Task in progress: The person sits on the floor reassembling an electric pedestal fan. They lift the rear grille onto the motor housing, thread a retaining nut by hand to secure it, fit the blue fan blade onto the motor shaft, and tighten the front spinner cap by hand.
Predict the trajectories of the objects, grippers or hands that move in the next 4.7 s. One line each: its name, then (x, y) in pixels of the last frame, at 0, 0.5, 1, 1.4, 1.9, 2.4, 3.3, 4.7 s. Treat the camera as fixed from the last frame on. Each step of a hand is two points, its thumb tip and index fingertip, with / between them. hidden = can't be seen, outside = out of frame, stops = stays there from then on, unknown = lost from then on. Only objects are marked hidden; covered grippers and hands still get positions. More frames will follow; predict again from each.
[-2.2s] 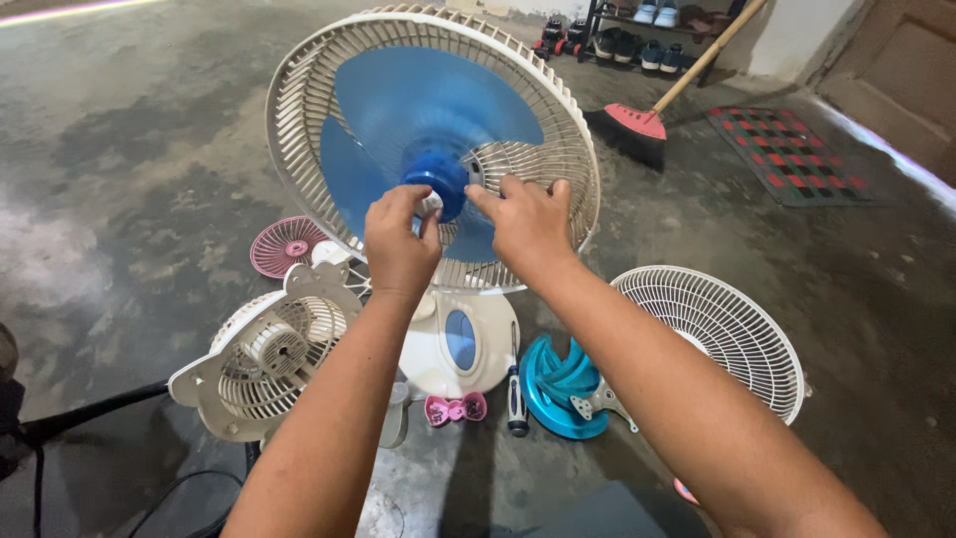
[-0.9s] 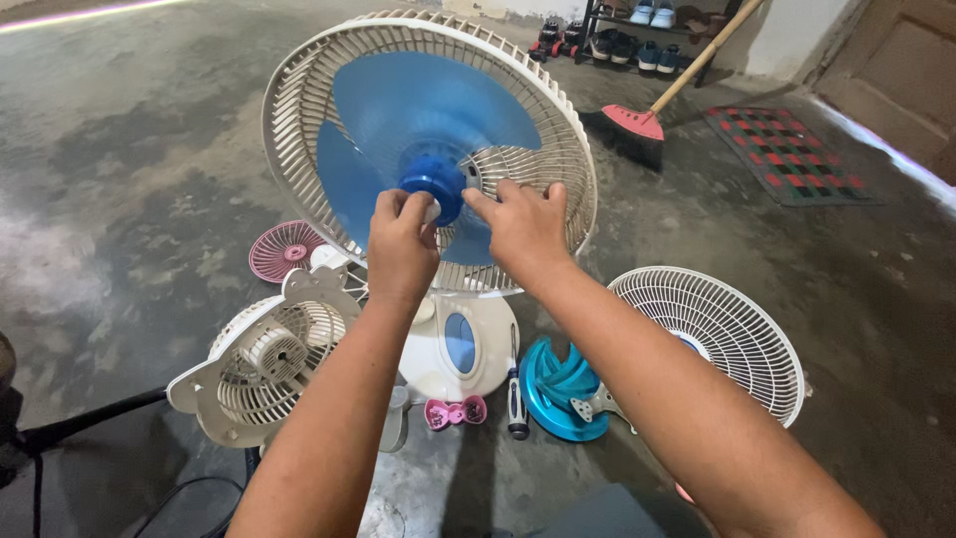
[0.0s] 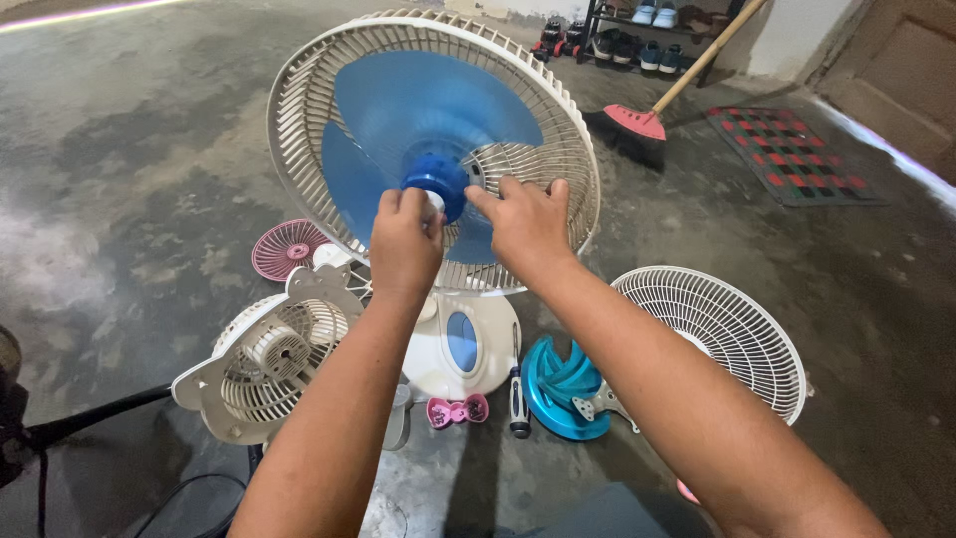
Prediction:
left hand: (441, 218)/(423, 208) (440, 215)/(424, 202) (440, 207)/(417, 203) (450, 215)/(437, 200) (439, 219)/(435, 194) (435, 220)/(430, 194) (440, 219)/(423, 190) (423, 259)/(408, 221)

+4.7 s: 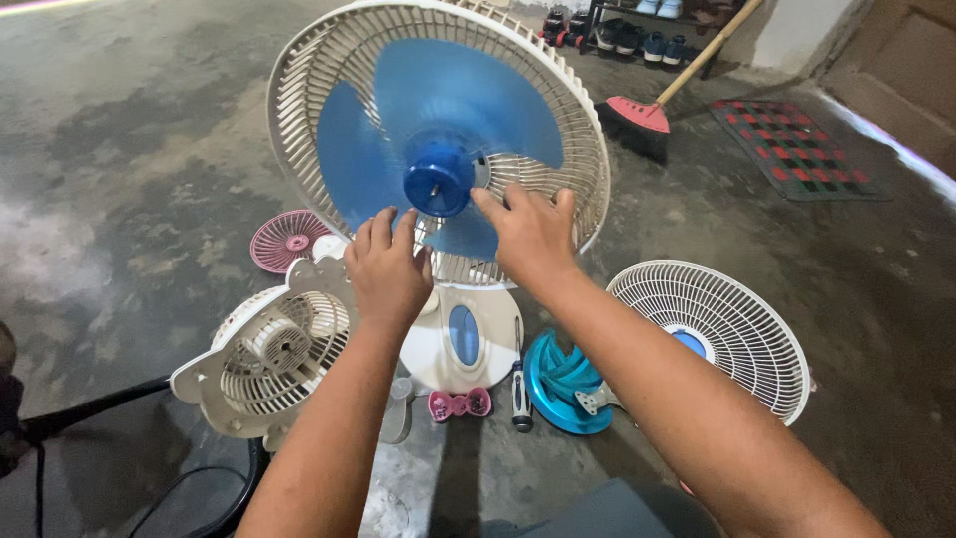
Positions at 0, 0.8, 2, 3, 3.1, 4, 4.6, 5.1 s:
white spinner cap: hidden outside outside (405, 484) (402, 453) (433, 265) (423, 201) (428, 198)
left hand: (426, 251)/(412, 213) (383, 303)/(368, 252) (360, 430)/(344, 384) (375, 469)/(373, 432) (381, 453)/(379, 417) (439, 279)/(434, 239) (429, 207)/(410, 186) (437, 200)/(416, 198)
right hand: (507, 225)/(477, 194) (497, 254)/(470, 208) (427, 418)/(406, 384) (419, 486)/(413, 468) (418, 454)/(413, 436) (444, 255)/(441, 240) (470, 235)/(470, 209) (479, 231)/(469, 213)

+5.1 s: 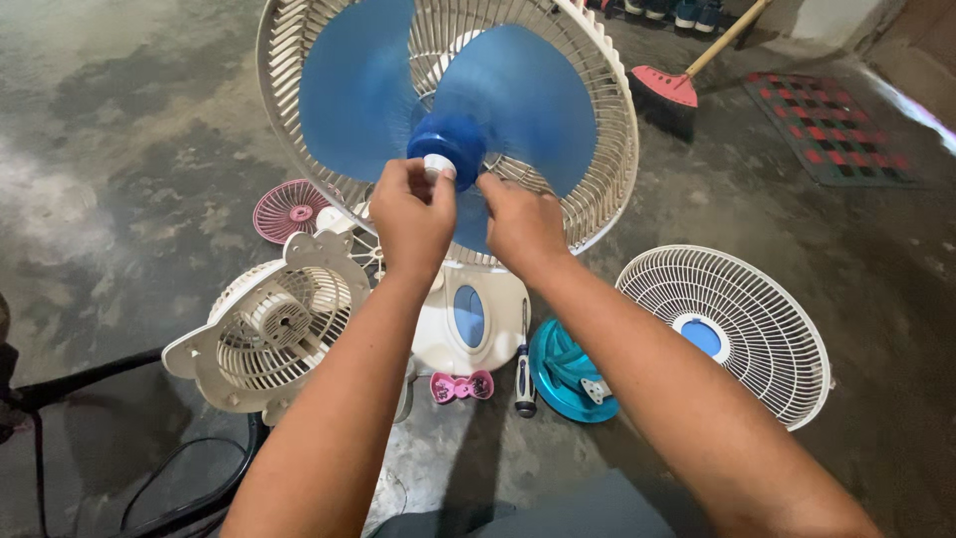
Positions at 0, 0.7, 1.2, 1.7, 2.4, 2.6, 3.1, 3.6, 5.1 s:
left hand: (448, 171)/(425, 168) (436, 161)/(434, 176) (457, 182)/(445, 162) (457, 177)/(448, 163) (453, 178)/(421, 155) (450, 185)/(440, 159) (450, 164)/(429, 164) (458, 185)/(433, 168) (456, 175)/(440, 155)

